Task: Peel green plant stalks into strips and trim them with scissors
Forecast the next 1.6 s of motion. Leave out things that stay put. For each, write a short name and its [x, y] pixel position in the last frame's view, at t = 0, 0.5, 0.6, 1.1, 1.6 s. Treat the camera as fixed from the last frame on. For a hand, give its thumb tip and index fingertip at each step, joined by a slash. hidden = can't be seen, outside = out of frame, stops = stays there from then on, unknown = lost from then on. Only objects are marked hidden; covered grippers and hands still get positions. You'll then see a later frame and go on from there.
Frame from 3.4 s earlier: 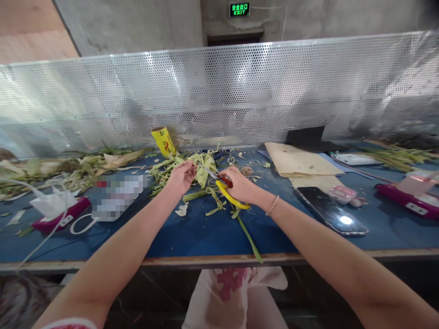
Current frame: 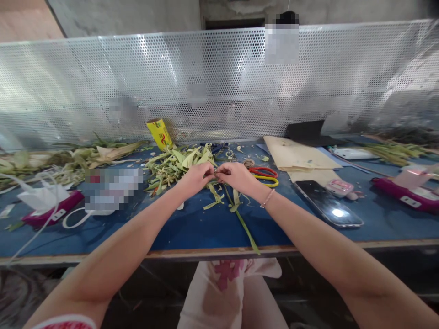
thin green stalk strip: [215, 172] [224, 164] [226, 161] [228, 156] [221, 159]
pale green leaf peel: [215, 195] [215, 195] [220, 198] [219, 184] [215, 171]
left hand: [213, 177]/[211, 176] [216, 173]/[220, 169] [220, 198]/[225, 197] [216, 180]/[219, 181] [215, 170]/[211, 169]
right hand: [218, 175]/[216, 178] [230, 164]/[230, 168] [232, 162]/[232, 167] [234, 158]/[231, 160] [226, 161]/[224, 163]

